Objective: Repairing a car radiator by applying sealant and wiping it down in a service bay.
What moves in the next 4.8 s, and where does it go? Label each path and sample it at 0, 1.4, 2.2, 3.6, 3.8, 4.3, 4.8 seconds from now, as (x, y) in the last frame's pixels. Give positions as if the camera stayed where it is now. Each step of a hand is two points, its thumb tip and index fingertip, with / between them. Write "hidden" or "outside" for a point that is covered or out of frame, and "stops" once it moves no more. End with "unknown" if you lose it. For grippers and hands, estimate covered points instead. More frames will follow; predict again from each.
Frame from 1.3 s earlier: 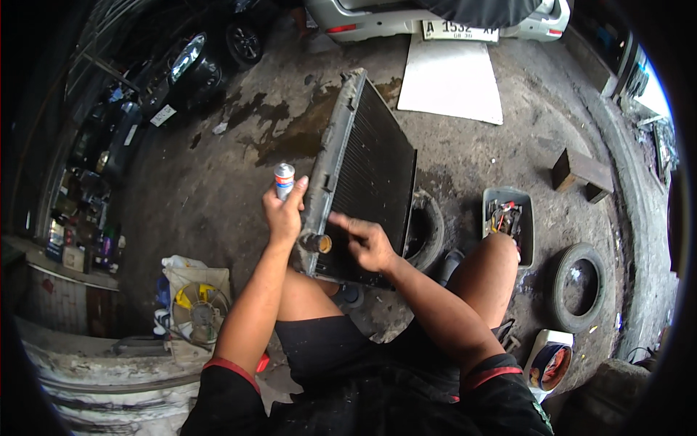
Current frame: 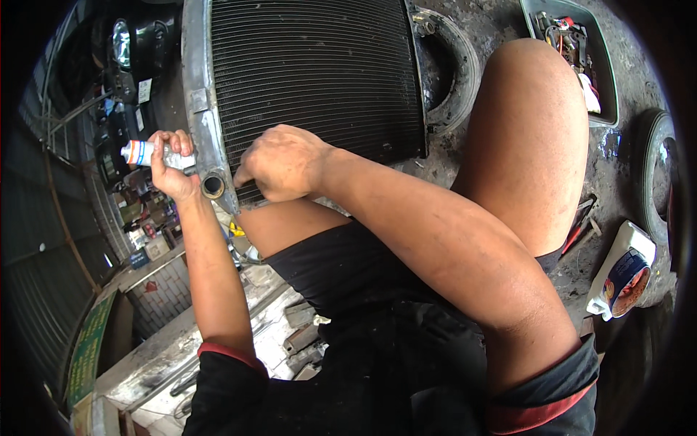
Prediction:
black car radiator with gray tank: (305, 82) (262, 66) (274, 65) (309, 92) (309, 92) (304, 94) (302, 100)
sealant tube with red and blue label: (153, 155) (180, 139) (180, 137) (155, 151) stops
left hand: (157, 139)/(168, 133) (188, 117)/(191, 114) (193, 117)/(195, 116) (165, 132)/(173, 137) (165, 134)/(174, 137) (161, 137)/(171, 142) (158, 140)/(169, 148)
right hand: (272, 169)/(238, 172) (211, 176)/(140, 139) (209, 182)/(140, 148) (247, 195)/(230, 155) (246, 197)/(226, 156) (268, 197)/(240, 167) (253, 208)/(231, 152)

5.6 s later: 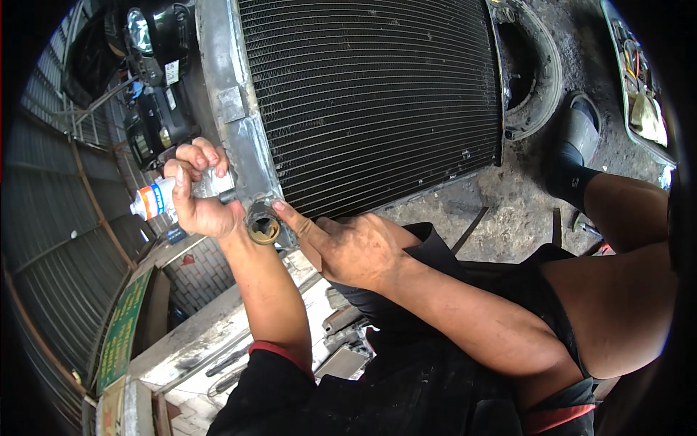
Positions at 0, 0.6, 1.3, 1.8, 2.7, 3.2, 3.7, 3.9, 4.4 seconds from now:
black car radiator with gray tank: (354, 98) (368, 124) (348, 96) (355, 77) (377, 144) (377, 159) (380, 168) (383, 175) (375, 167)
sealant tube with red and blue label: (169, 195) (161, 201) (207, 149) (214, 133) (168, 152) (171, 154) (178, 159) (176, 158) (170, 158)
left hand: (176, 175)/(192, 185) (172, 163)/(188, 175) (220, 132)/(216, 122) (226, 123)/(221, 120) (201, 122)/(201, 144) (195, 111)/(201, 150) (196, 110)/(198, 142) (199, 110)/(201, 145) (192, 115)/(200, 153)
right hand: (324, 246)/(280, 198) (342, 252)/(329, 210) (262, 244)/(166, 187) (262, 241)/(161, 218) (323, 249)/(306, 185) (367, 233)/(342, 182) (344, 262)/(318, 198) (342, 256)/(319, 202) (371, 241)/(315, 214)

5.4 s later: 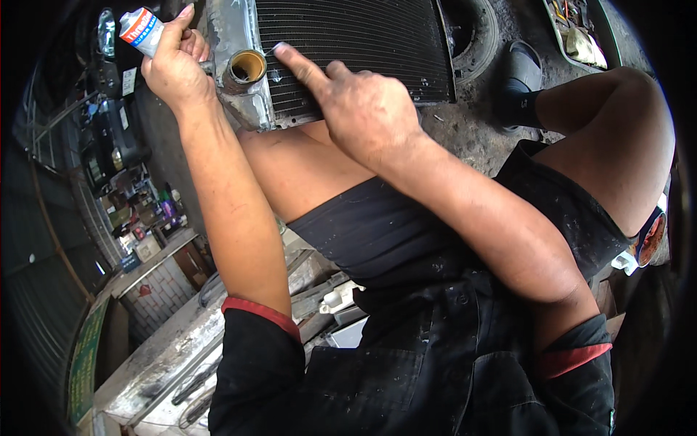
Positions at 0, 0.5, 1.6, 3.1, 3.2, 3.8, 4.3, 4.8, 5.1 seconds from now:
black car radiator with gray tank: (338, 44) (334, 53) (336, 48) (338, 4) outside outside outside outside outside
sealant tube with red and blue label: (148, 35) (146, 41) (142, 50) (153, 64) (151, 64) (148, 65) (146, 74) (172, 72) (163, 85)
red-handled pliers: hidden hidden hidden hidden hidden hidden (637, 181) (583, 165) (581, 158)
left hand: (183, 13)/(186, 29) (178, 22)/(178, 40) (178, 28)/(180, 44) (185, 39)/(179, 53) (185, 39)/(179, 53) (176, 52)/(180, 53) (168, 56)/(175, 71) (211, 43)/(204, 56) (185, 64)/(183, 77)
right hand: (332, 100)/(284, 52) (313, 123)/(272, 80) (297, 119)/(254, 57) (273, 46)/outside (269, 50)/outside (448, 19)/outside (560, 206)/(571, 183) (578, 171)/(586, 167) (572, 158)/(580, 158)

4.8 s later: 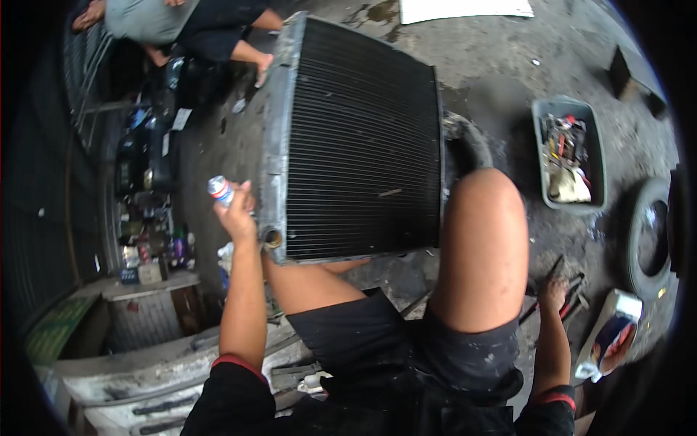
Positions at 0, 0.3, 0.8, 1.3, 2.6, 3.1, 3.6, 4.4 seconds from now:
black car radiator with gray tank: (354, 147) (339, 149) (338, 163) (329, 163) (318, 191) (319, 191) (320, 197) (339, 196)
sealant tube with red and blue label: (223, 193) (217, 206) (218, 205) (218, 202) (223, 205) (219, 206) (216, 206) (213, 205)
red-handled pliers: (555, 278) (554, 271) (573, 173) (336, 176) (312, 171) (317, 166) (321, 167) (337, 157)
left hand: (254, 179)/(248, 187) (234, 195)/(232, 204) (239, 192)/(236, 199) (236, 189)/(238, 188) (243, 194)/(245, 191) (239, 192)/(240, 195) (239, 192)/(237, 189) (233, 195)/(232, 197)
right hand: (550, 284)/(558, 279) (545, 273)/(554, 271) (570, 191)/(566, 174) (381, 195)/(363, 194) (350, 160)/(353, 159) (356, 162)/(347, 159) (361, 164)/(347, 158) (384, 165)/(388, 173)

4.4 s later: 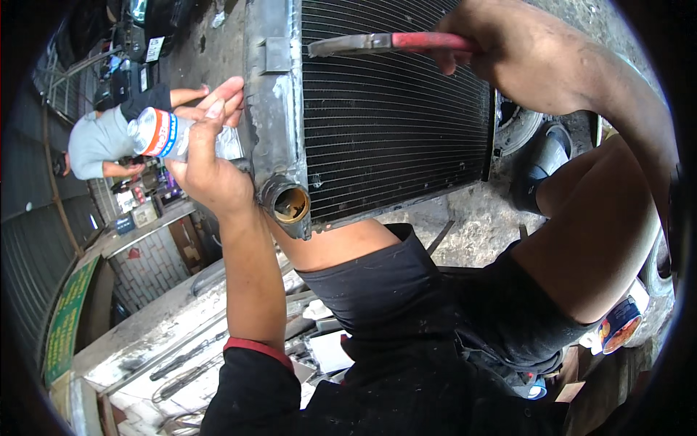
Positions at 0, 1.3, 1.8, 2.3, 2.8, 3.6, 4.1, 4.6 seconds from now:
black car radiator with gray tank: (381, 109) (374, 97) (370, 100) (377, 98) (384, 98) (382, 89) (376, 92) (362, 82)
sealant tube with red and blue label: (174, 137) (164, 159) (158, 165) (161, 166) (147, 182) (150, 180) (160, 185) (169, 167)
red-handled pliers: (396, 43) (384, 41) (380, 32) (382, 43) (431, 44) (408, 40) (385, 40) (369, 86)
left hand: (204, 115)/(204, 118) (203, 122)/(198, 118) (194, 128)/(200, 132) (197, 130)/(204, 128) (195, 137)/(197, 136) (195, 140)/(194, 140) (201, 146)/(201, 147) (203, 139)/(205, 139)
right hand: (489, 72)/(482, 86) (470, 77)/(466, 84) (467, 57)/(444, 55) (491, 78)/(467, 75) (514, 71)/(468, 44) (476, 69)/(435, 48) (493, 70)/(449, 49) (463, 97)/(421, 88)

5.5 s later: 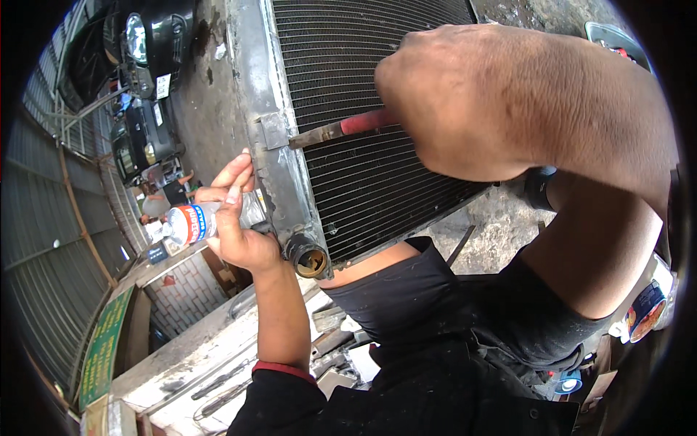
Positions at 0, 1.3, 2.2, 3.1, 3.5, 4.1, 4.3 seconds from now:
black car radiator with gray tank: (359, 120) (369, 130) (349, 101) (372, 109) (376, 109) (365, 96) (361, 87)
sealant tube with red and blue label: (207, 220) (204, 208) (216, 208) (198, 208) (201, 210) (202, 206) (216, 204)
left hand: (231, 192)/(231, 193) (220, 177)/(225, 187) (238, 175)/(235, 185) (219, 174)/(224, 184) (222, 176)/(226, 185) (225, 174)/(226, 185) (239, 172)/(236, 185)
right hand: (397, 107)/(385, 99) (371, 101)/(285, 84) (343, 126)/(285, 103) (330, 169)/(286, 151) (328, 173)/(286, 140) (327, 158)/(285, 122) (337, 148)/(295, 111)

